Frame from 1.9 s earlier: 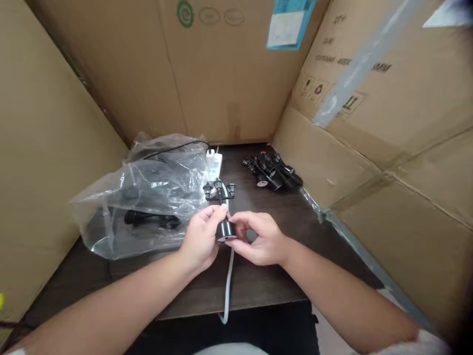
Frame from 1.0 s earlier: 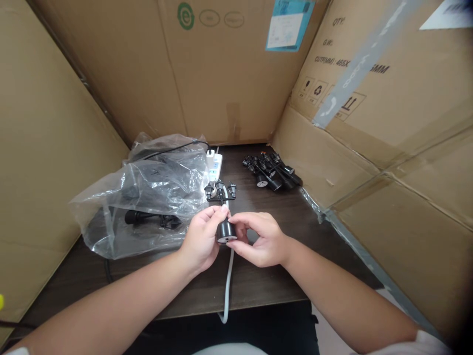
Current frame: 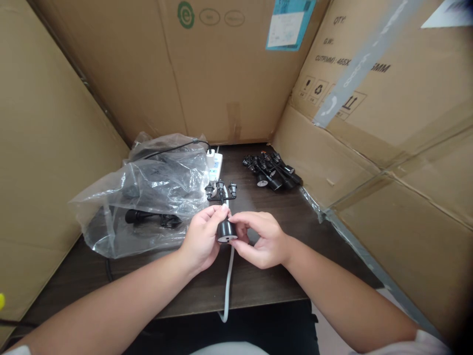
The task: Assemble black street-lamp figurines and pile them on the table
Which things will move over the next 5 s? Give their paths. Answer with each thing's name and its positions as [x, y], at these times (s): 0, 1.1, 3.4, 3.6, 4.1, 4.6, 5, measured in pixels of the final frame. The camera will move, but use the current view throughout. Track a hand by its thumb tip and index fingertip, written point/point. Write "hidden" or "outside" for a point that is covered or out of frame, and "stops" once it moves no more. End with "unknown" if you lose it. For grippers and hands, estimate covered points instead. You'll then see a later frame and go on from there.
clear plastic bag: [144, 197] [144, 197] [148, 186] [149, 188] [150, 197] [140, 192] [140, 192]
black street-lamp figurine: hidden hidden hidden hidden [279, 171] [276, 159] [225, 209]
left hand: [231, 205]/[229, 218] [231, 205]/[229, 218] [135, 176]/[132, 182] unknown
right hand: [236, 240]/[229, 224] [236, 239]/[229, 225] [268, 179]/[266, 174] [284, 175]/[283, 171] [280, 174]/[277, 169] [278, 169]/[276, 164] [230, 221]/[231, 219]

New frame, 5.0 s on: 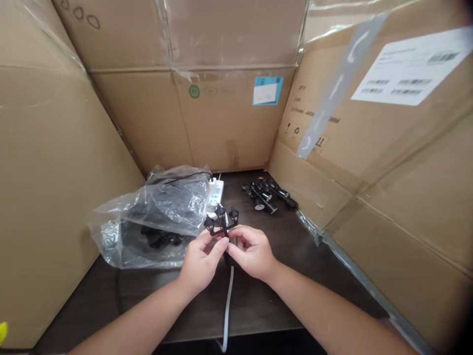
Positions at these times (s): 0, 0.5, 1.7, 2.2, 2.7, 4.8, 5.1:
black street-lamp figurine: [224, 232] [222, 241] [226, 251] [229, 250] [230, 251] [108, 236] [115, 258]
left hand: [227, 240]/[230, 234] [221, 250]/[231, 244] [223, 253]/[234, 253] [224, 253]/[231, 258] [223, 253]/[230, 256] [124, 233]/[124, 230] [128, 250]/[123, 258]
right hand: [228, 242]/[229, 241] [232, 246]/[229, 240] [232, 249]/[233, 257] [232, 254]/[231, 250] [232, 253]/[232, 250] [239, 240]/[238, 229] [239, 239]/[237, 230]

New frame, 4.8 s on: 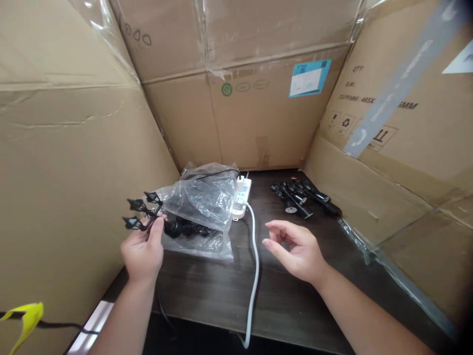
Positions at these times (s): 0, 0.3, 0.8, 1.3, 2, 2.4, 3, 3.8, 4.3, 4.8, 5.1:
black street-lamp figurine: [153, 219] [158, 238] [170, 222] [199, 198] hidden hidden hidden hidden hidden hidden hidden
black street-lamp figurine: hidden hidden hidden hidden [295, 197] [296, 198] [282, 190] [264, 204] [244, 217] [237, 236] [249, 241]
left hand: [165, 218]/[164, 216] [166, 233]/[163, 239] [176, 216]/[173, 222] [195, 194]/[197, 194] [196, 210]/[192, 198] [185, 194]/[176, 177] [191, 201]/[185, 187] [190, 208]/[192, 189] [237, 241]/[242, 230] [240, 241]/[248, 247] [246, 252]/[253, 258]
right hand: [267, 240]/[266, 229] [266, 239]/[265, 229] [265, 235]/[265, 228] [266, 232]/[265, 225] [297, 208]/[300, 201] [299, 209]/[298, 200] [285, 206]/[287, 196] [274, 220]/[271, 208] [255, 237]/[253, 221] [250, 248]/[246, 236] [251, 244]/[252, 254]

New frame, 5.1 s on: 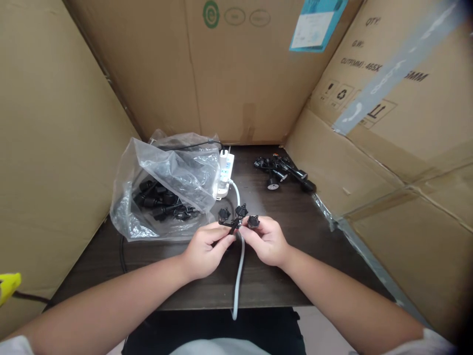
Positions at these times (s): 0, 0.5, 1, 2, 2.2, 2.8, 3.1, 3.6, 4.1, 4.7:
black street-lamp figurine: [237, 224] [236, 225] [236, 227] [165, 224] hidden hidden hidden hidden hidden hidden
black street-lamp figurine: hidden hidden hidden hidden hidden [279, 167] [263, 173] [223, 211] [234, 226] [244, 227]
left hand: [234, 236]/[241, 241] [234, 236]/[240, 245] [235, 238]/[236, 250] [154, 233]/[165, 236] unknown
right hand: [240, 228]/[241, 238] [239, 228]/[241, 238] [238, 231]/[242, 242] [249, 212]/[248, 212] [265, 188]/[266, 187] [279, 179]/[277, 172] [277, 191]/[266, 185] [230, 253]/[233, 230] [244, 221]/[248, 230] [243, 230]/[243, 230]

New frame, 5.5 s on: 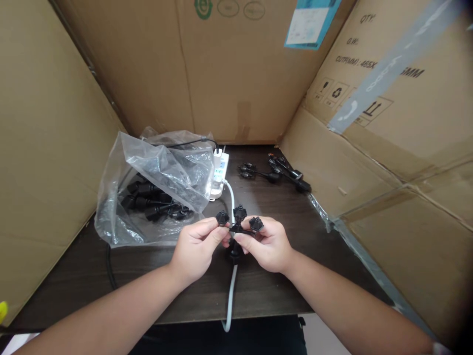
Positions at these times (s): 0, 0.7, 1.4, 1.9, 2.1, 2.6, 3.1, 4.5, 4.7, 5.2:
black street-lamp figurine: [237, 231] [237, 229] [242, 224] [241, 224] [232, 224] [144, 215] [160, 201] hidden hidden hidden
black street-lamp figurine: [293, 175] [293, 175] [293, 175] [293, 175] [293, 175] [288, 170] [292, 175] [239, 212] [243, 218] [241, 219]
left hand: [228, 226]/[231, 240] [226, 228]/[225, 242] [243, 243]/[250, 232] [244, 251]/[253, 249] [229, 246]/[232, 248] [132, 224]/[143, 220] [158, 201]/[162, 200] [242, 217]/[241, 233] [250, 223]/[244, 240] [248, 224]/[243, 241]
right hand: [235, 234]/[238, 241] [242, 225]/[243, 228] [249, 218]/[246, 222] [248, 224]/[246, 223] [264, 238]/[247, 217] [287, 177]/[293, 172] [289, 188]/[288, 186] [251, 210]/[252, 219] [250, 212]/[253, 226] [248, 214]/[253, 229]

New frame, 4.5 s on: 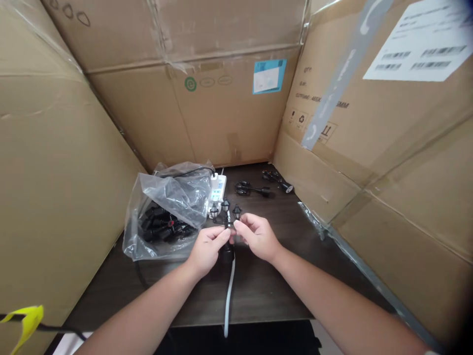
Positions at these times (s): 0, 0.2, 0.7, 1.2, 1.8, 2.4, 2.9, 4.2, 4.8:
black street-lamp figurine: [227, 226] [230, 230] [228, 231] [231, 230] [150, 238] [160, 215] hidden hidden hidden
black street-lamp figurine: [253, 189] [253, 189] [253, 189] [253, 189] [253, 189] [253, 189] [253, 190] [213, 206] [229, 228]
left hand: [231, 230]/[233, 244] [236, 234]/[235, 249] [236, 235]/[235, 251] [234, 236]/[237, 249] [143, 240]/[150, 236] [158, 210]/[161, 208] [162, 209]/[164, 207] [216, 217]/[220, 217] [229, 233]/[233, 243]
right hand: [234, 223]/[239, 231] [235, 224]/[240, 237] [234, 227]/[240, 239] [235, 228]/[239, 236] [235, 224]/[235, 223] [265, 196]/[265, 191] [265, 197]/[261, 184] [234, 230]/[233, 223] [237, 231]/[233, 232]

